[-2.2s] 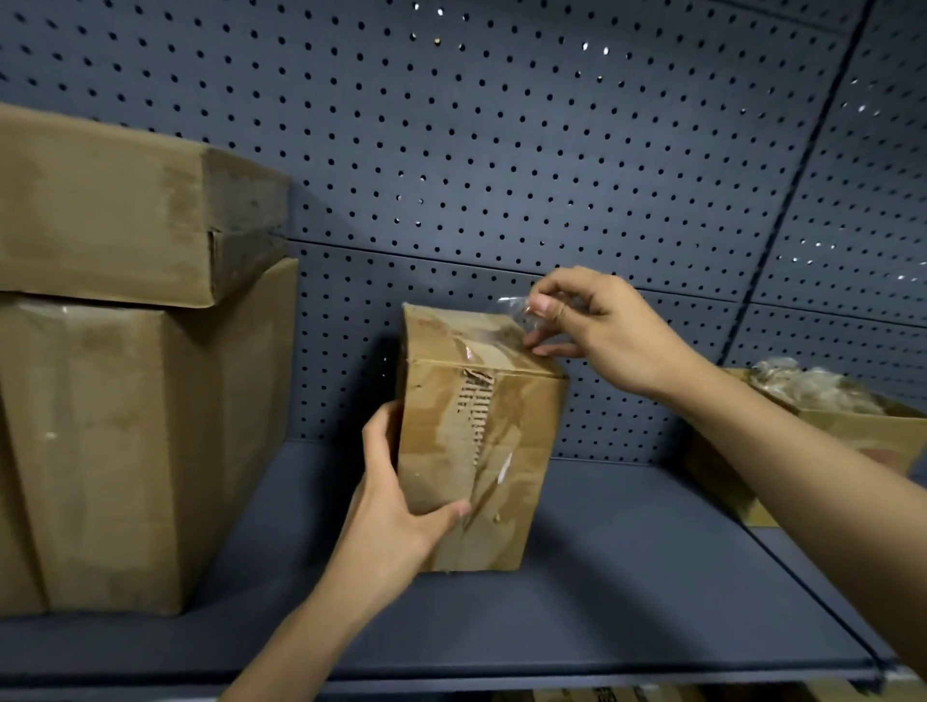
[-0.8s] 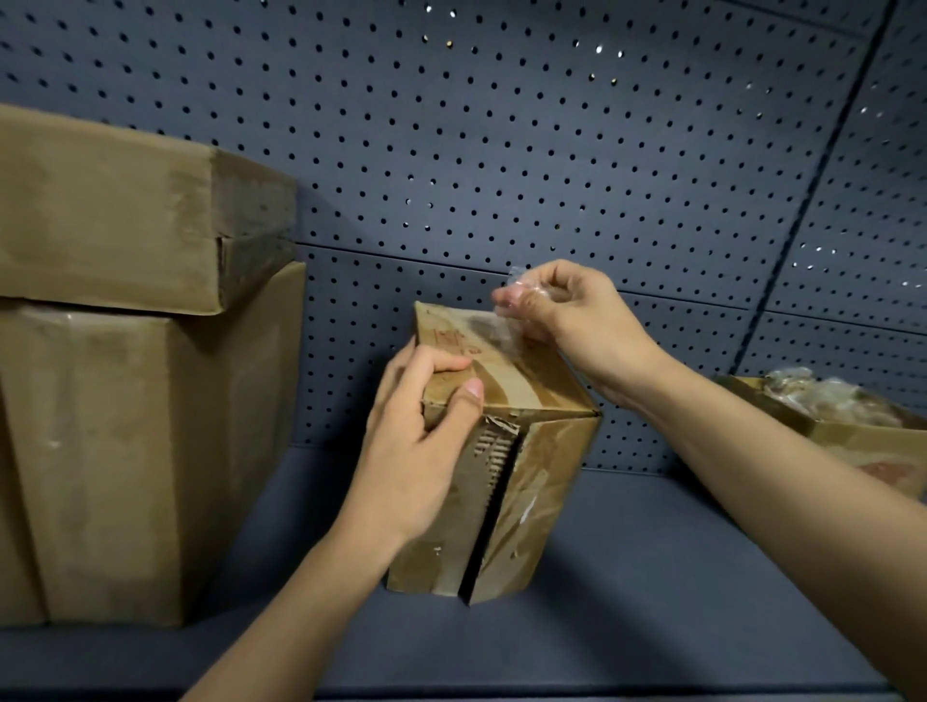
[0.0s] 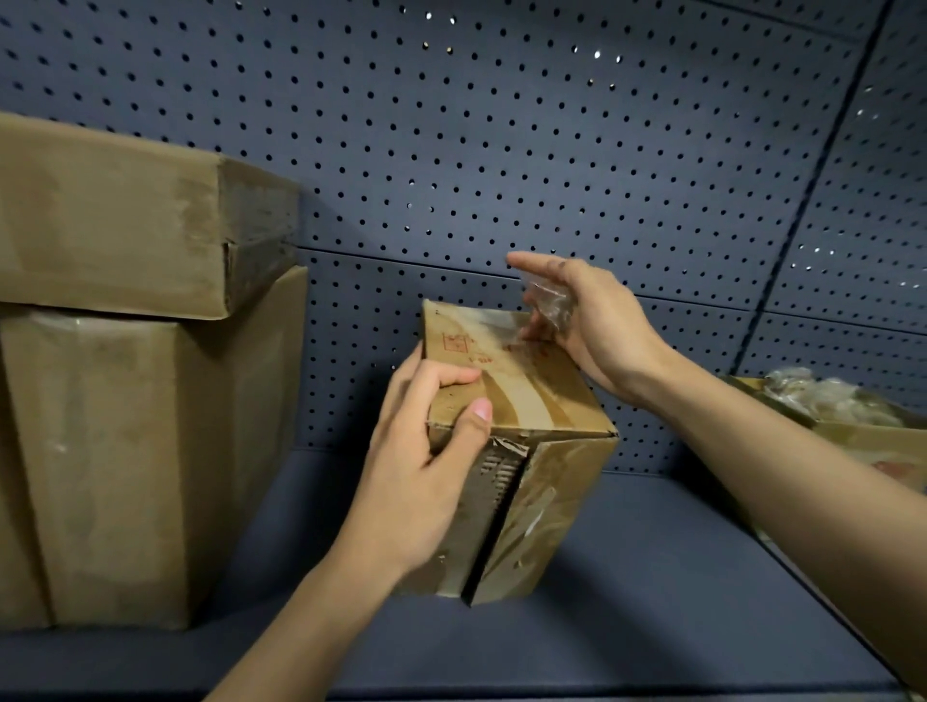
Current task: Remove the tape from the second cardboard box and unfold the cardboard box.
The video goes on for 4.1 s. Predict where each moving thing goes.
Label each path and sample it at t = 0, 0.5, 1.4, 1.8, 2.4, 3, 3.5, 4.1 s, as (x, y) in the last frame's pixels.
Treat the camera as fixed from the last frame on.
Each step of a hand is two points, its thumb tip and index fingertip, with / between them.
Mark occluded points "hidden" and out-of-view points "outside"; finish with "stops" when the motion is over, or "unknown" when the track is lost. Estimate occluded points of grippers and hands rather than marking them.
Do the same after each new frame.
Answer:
small cardboard box with red MAKEUP print: (504, 452) (503, 453) (495, 469) (496, 472) (482, 471) (477, 468) (491, 473) (499, 473)
crumpled clear packing tape: (549, 302) (565, 336) (595, 401) (599, 456) (544, 485) (523, 486) (581, 456) (557, 367)
left hand: (484, 401)/(482, 383) (483, 402)/(483, 365) (500, 512)/(422, 366) (494, 536)/(450, 402) (488, 536)/(446, 405) (483, 541)/(441, 401) (496, 534)/(448, 399) (500, 538)/(463, 404)
right hand: (545, 263)/(503, 255) (563, 255)/(563, 291) (532, 457)/(544, 384) (542, 496)/(542, 404) (484, 494)/(535, 463) (494, 461)/(519, 468) (543, 437)/(556, 449) (573, 331)/(579, 343)

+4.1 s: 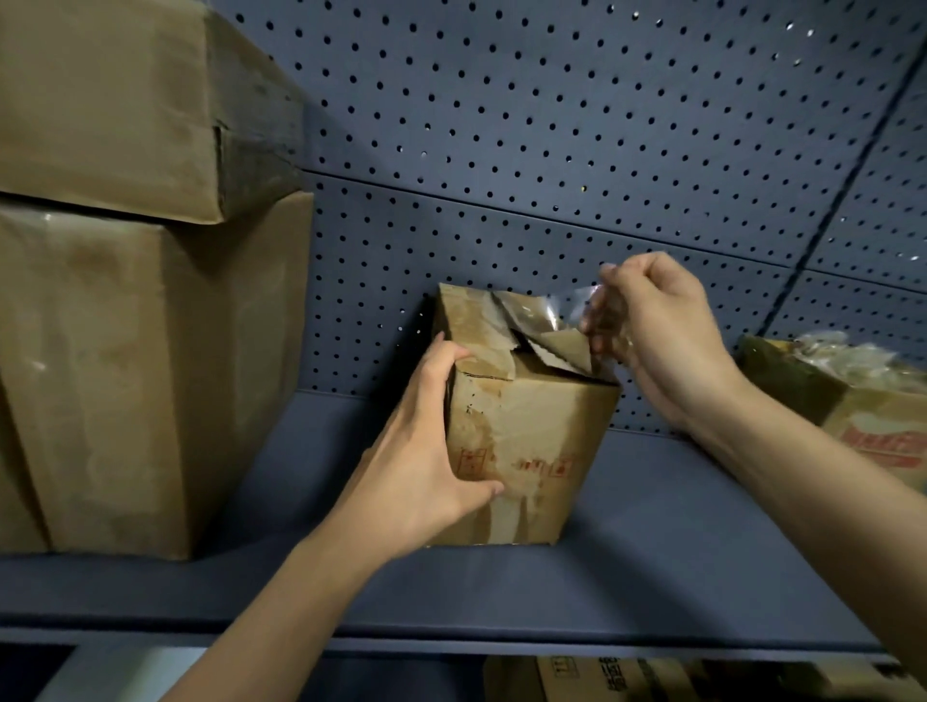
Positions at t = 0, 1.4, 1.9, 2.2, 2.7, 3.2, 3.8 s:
small cardboard box with red MAKEUP print: (519, 420) (548, 429) (550, 427) (548, 426) (552, 429) (552, 426) (562, 426)
crumpled clear packing tape: (587, 311) (555, 303) (536, 316) (563, 301) (522, 330) (553, 296) (573, 284)
left hand: (515, 487)/(484, 343) (573, 355)/(498, 340) (560, 354)/(499, 339) (558, 357)/(496, 342) (557, 359)/(496, 343) (558, 358)/(496, 344) (564, 365)/(497, 348)
right hand: (608, 271)/(614, 285) (529, 291)/(534, 280) (529, 314)/(527, 299) (555, 268)/(547, 259) (526, 335)/(512, 326) (559, 295)/(552, 280) (572, 260)/(569, 262)

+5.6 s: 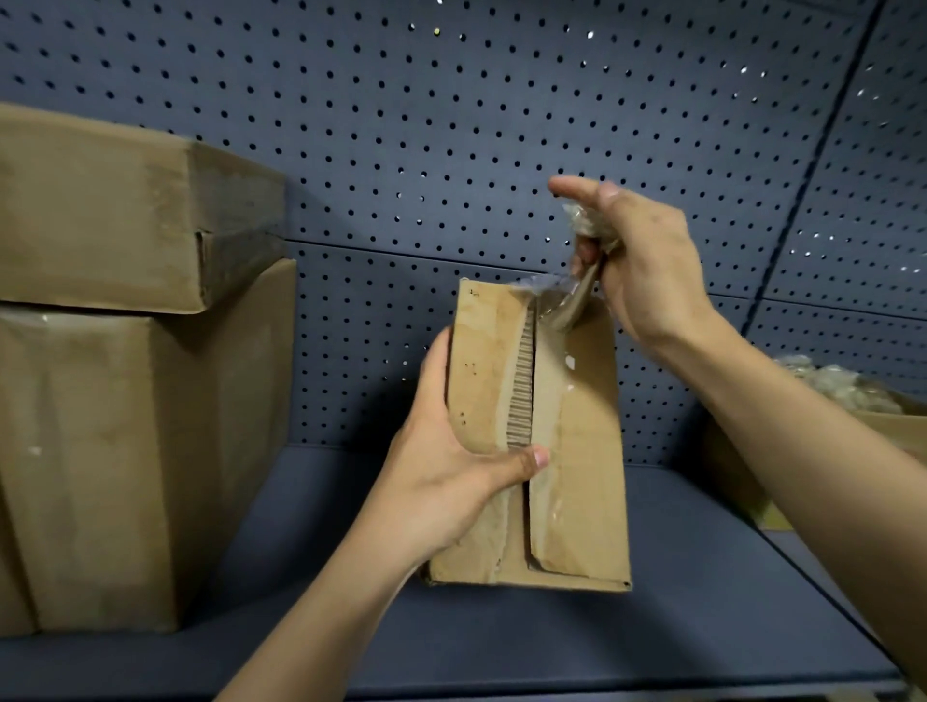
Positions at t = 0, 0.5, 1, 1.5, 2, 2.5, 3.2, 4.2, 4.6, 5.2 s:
small cardboard box with red MAKEUP print: (533, 434) (533, 440) (532, 447) (535, 455) (530, 457) (532, 446) (529, 451) (540, 452) (557, 448) (592, 447)
crumpled clear packing tape: (585, 239) (541, 302) (553, 291) (580, 252) (599, 249) (571, 358) (569, 319) (643, 321) (691, 315) (809, 369)
left hand: (548, 456)/(465, 323) (552, 466)/(469, 323) (553, 471)/(469, 326) (549, 483)/(478, 333) (549, 514)/(467, 345) (538, 488)/(452, 338) (541, 439)/(520, 380) (554, 434)/(527, 355) (561, 424)/(542, 356) (611, 427)/(591, 358)
right hand: (598, 188)/(544, 186) (543, 292)/(506, 276) (555, 291)/(529, 249) (596, 242)/(566, 224) (608, 254)/(586, 232) (564, 398)/(539, 334) (575, 293)/(556, 310) (610, 311)/(589, 306) (680, 303)/(676, 278) (779, 377)/(781, 388)

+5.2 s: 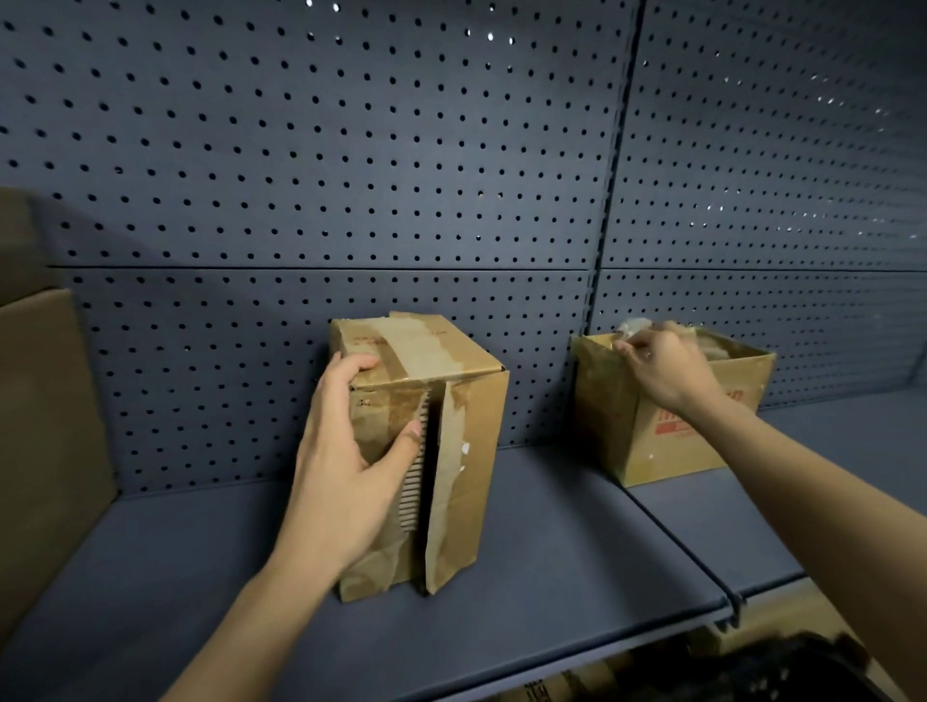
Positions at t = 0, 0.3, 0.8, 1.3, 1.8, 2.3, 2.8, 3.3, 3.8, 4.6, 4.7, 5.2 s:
small cardboard box with red MAKEUP print: (422, 446) (416, 446) (394, 459) (377, 475) (387, 444) (333, 473) (329, 486) (347, 480) (340, 486) (318, 410) (319, 418) (316, 444)
left hand: (420, 425)/(383, 357) (441, 449)/(383, 358) (401, 469)/(318, 339) (301, 489)/(288, 364) (321, 506)/(274, 454) (280, 487)/(98, 451) (254, 510)/(161, 414) (193, 557)/(213, 447) (183, 424)/(207, 430) (200, 474)/(141, 372) (214, 497)/(140, 384) (75, 357)/(182, 358)
right hand: (614, 342)/(622, 352) (620, 345)/(624, 337) (394, 376)/(381, 333) (367, 488)/(348, 346) (402, 422)/(418, 309) (383, 449)/(404, 364) (423, 480)/(394, 428) (463, 514)/(430, 493) (466, 414)/(443, 458) (418, 444)/(442, 357) (420, 454)/(446, 361) (465, 310)/(428, 321)

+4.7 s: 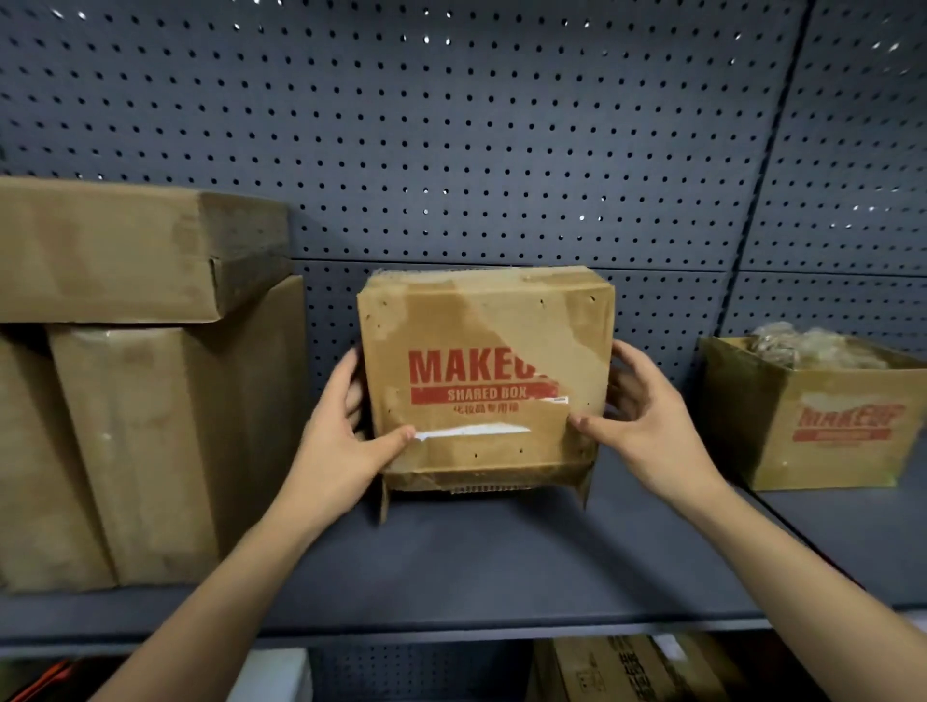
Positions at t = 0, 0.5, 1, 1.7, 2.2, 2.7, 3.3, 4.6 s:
small cardboard box with red MAKEUP print: (487, 384) (492, 401) (484, 375) (489, 455) (479, 455) (484, 480) (492, 488) (503, 533)
left hand: (415, 433)/(367, 344) (365, 316)/(400, 326) (356, 338)/(377, 344) (402, 436)/(380, 408) (444, 487)/(371, 401) (423, 514)/(364, 392) (366, 570)/(376, 439) (481, 547)/(487, 509)
right hand: (570, 421)/(598, 344) (625, 299)/(583, 309) (601, 344)/(601, 352) (590, 426)/(591, 411) (521, 462)/(588, 381) (551, 480)/(578, 394) (603, 507)/(580, 445) (555, 519)/(546, 479)

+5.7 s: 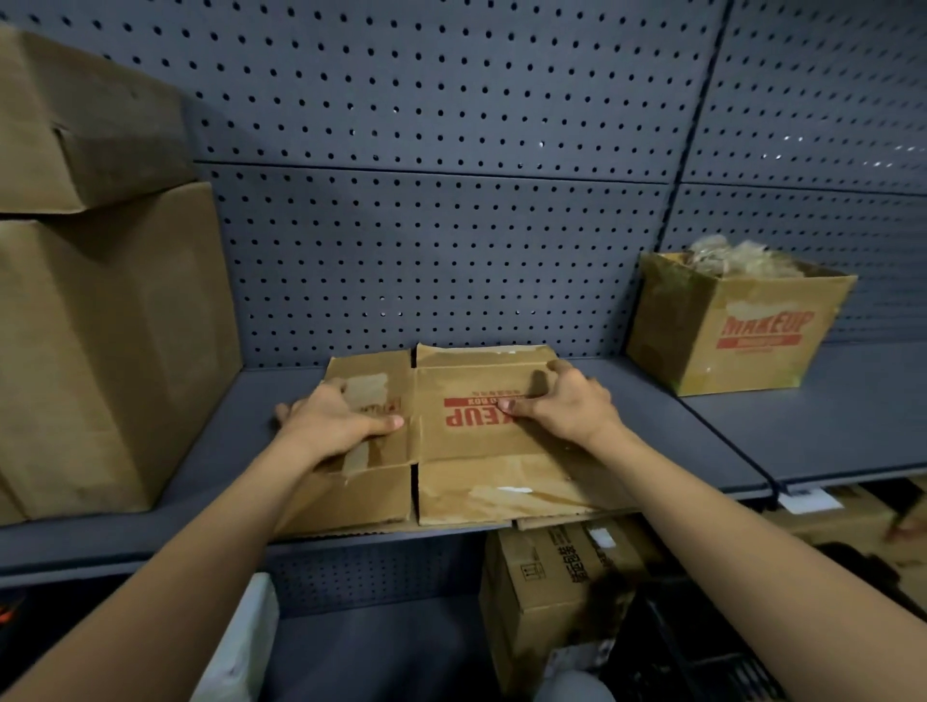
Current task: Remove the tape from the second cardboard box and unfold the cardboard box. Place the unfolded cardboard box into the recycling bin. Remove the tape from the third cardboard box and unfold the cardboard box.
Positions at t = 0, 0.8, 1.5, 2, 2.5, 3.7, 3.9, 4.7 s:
small cardboard box with red MAKEUP print: (452, 439) (773, 529) outside outside outside outside hidden hidden
left hand: (411, 416)/(348, 386) (674, 484)/(643, 389) outside outside outside (700, 537)/(687, 521) (544, 445)/(535, 414) outside
right hand: (494, 401)/(544, 370) (840, 547)/outside outside outside outside (799, 525)/(804, 511) (660, 426)/(675, 398) outside

